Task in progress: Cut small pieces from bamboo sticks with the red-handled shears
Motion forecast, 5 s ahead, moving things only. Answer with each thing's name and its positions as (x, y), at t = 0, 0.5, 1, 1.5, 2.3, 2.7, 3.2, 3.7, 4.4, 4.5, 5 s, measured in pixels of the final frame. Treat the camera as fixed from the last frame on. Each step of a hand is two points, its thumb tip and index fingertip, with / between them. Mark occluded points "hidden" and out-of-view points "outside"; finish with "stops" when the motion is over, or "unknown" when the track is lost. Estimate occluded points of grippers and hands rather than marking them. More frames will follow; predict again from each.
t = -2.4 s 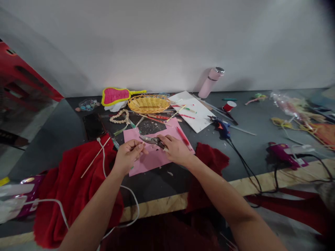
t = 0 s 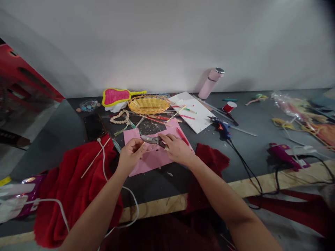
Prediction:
left hand: (147, 145)/(145, 146) (147, 147)/(144, 150) (146, 145)/(144, 149) (147, 150)/(145, 153) (146, 145)/(144, 146) (147, 146)/(144, 149) (147, 147)/(144, 150) (147, 150)/(145, 153) (147, 146)/(145, 147) (147, 146)/(145, 148) (147, 147)/(143, 151)

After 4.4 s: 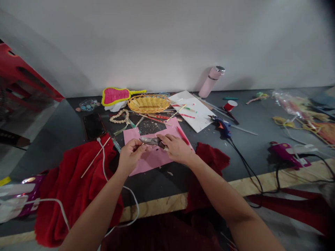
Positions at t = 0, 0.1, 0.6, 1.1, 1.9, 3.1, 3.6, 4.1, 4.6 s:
red-handled shears: (159, 142) (159, 143) (158, 145) (158, 146) (185, 125) stops
left hand: (147, 145)/(145, 146) (146, 146)/(145, 148) (146, 147)/(143, 151) (144, 145)/(142, 151) (148, 144)/(147, 147) (147, 143)/(145, 142) (147, 144)/(144, 142) (144, 143)/(141, 140) (149, 145)/(148, 143)
right hand: (165, 147)/(158, 136) (166, 148)/(157, 136) (165, 149)/(156, 137) (163, 151)/(155, 141) (182, 129)/(187, 120) (161, 143)/(151, 136) (161, 143)/(156, 141) (156, 146)/(152, 145) (155, 145)/(153, 146)

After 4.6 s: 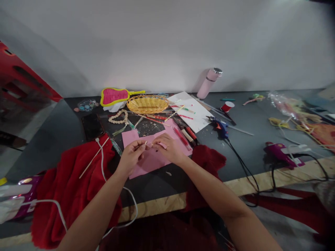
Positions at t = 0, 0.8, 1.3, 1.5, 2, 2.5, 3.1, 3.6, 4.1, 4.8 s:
short thin bamboo stick: (143, 144) (150, 149) stops
left hand: (147, 145)/(147, 144) (152, 150)/(154, 152) (153, 150)/(153, 152) (152, 151)/(153, 152) (153, 151)/(153, 151) (153, 152)/(154, 152) (153, 152)/(154, 152) (153, 152)/(154, 152) (153, 152)/(154, 152) (151, 149)/(152, 150)

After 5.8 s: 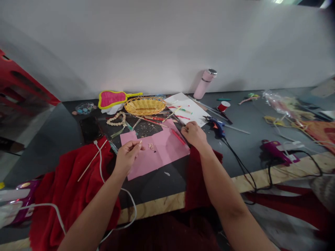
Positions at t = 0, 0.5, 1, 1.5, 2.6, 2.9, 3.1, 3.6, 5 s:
red-handled shears: (181, 127) (170, 126) (153, 141) (153, 142) (156, 142) (158, 143) (159, 143) (156, 142) (155, 144)
right hand: (183, 128)/(184, 130) (170, 136)/(167, 133) (163, 148)/(157, 143) (161, 148)/(156, 144) (160, 147)/(155, 137) (160, 148)/(154, 137) (161, 147)/(154, 137) (160, 146)/(155, 137) (163, 148)/(154, 136)

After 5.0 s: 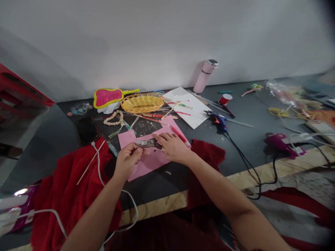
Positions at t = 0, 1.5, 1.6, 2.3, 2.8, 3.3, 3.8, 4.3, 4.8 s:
red-handled shears: (154, 143) (154, 144) (153, 144) (154, 145) (161, 135) (167, 130) (170, 133) stops
left hand: (143, 148)/(143, 150) (142, 148)/(138, 151) (142, 147)/(139, 151) (143, 149)/(143, 152) (146, 148)/(145, 151) (146, 148)/(145, 148) (142, 144)/(143, 143) (143, 146)/(143, 144) (145, 146)/(147, 144)
right hand: (163, 146)/(153, 135) (161, 148)/(152, 138) (161, 148)/(152, 138) (161, 147)/(152, 138) (164, 140)/(160, 128) (168, 136)/(169, 129) (158, 142)/(154, 141) (154, 146)/(150, 146) (156, 142)/(154, 142)

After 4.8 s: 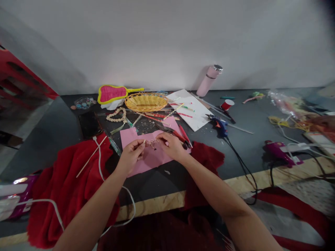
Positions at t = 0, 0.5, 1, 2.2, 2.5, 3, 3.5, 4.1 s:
short thin bamboo stick: (143, 142) (149, 146) stops
left hand: (147, 144)/(148, 142) (151, 147)/(153, 148) (152, 148)/(154, 150) stops
right hand: (158, 140)/(156, 140) (154, 146)/(153, 145) (154, 146)/(152, 146) stops

